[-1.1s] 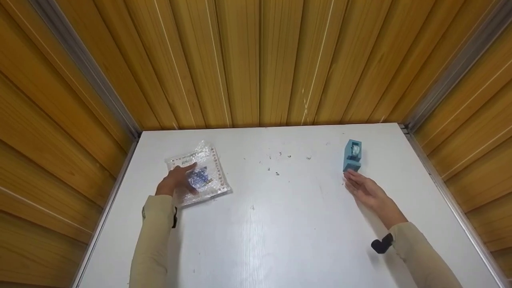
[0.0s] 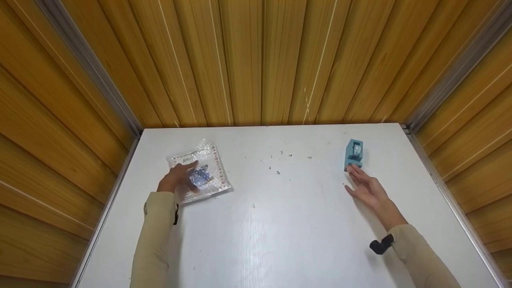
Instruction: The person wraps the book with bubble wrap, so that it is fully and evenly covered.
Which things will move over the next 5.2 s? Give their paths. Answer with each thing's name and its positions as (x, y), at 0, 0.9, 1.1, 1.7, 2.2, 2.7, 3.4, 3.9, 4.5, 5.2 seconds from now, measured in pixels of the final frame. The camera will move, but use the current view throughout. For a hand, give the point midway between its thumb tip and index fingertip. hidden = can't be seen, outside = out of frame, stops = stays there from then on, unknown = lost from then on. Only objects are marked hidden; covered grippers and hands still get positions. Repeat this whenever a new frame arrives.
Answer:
strip of clear adhesive tape: hidden hidden (351, 176) (350, 174) (350, 180) (345, 170) (332, 164) (316, 159) (281, 154) (223, 159)
right hand: (358, 170) (360, 173) (358, 173) (354, 170) (354, 176) (349, 172) (332, 167) (318, 161) (283, 158) (226, 163)

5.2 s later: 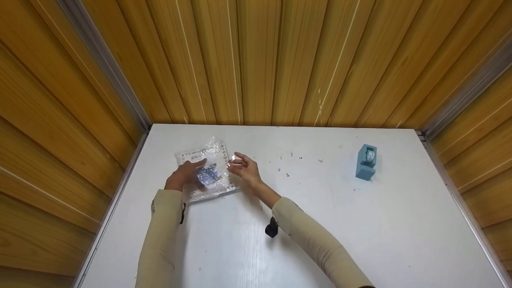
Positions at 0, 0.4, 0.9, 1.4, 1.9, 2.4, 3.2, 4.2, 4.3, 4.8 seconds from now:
strip of clear adhesive tape: (233, 158) (218, 159) (213, 163) (212, 163) (211, 162) (211, 162) (211, 162) hidden hidden hidden
right hand: (236, 163) (220, 164) (216, 169) (214, 171) (214, 170) (214, 169) (217, 160) (223, 161) (224, 159) (220, 165)

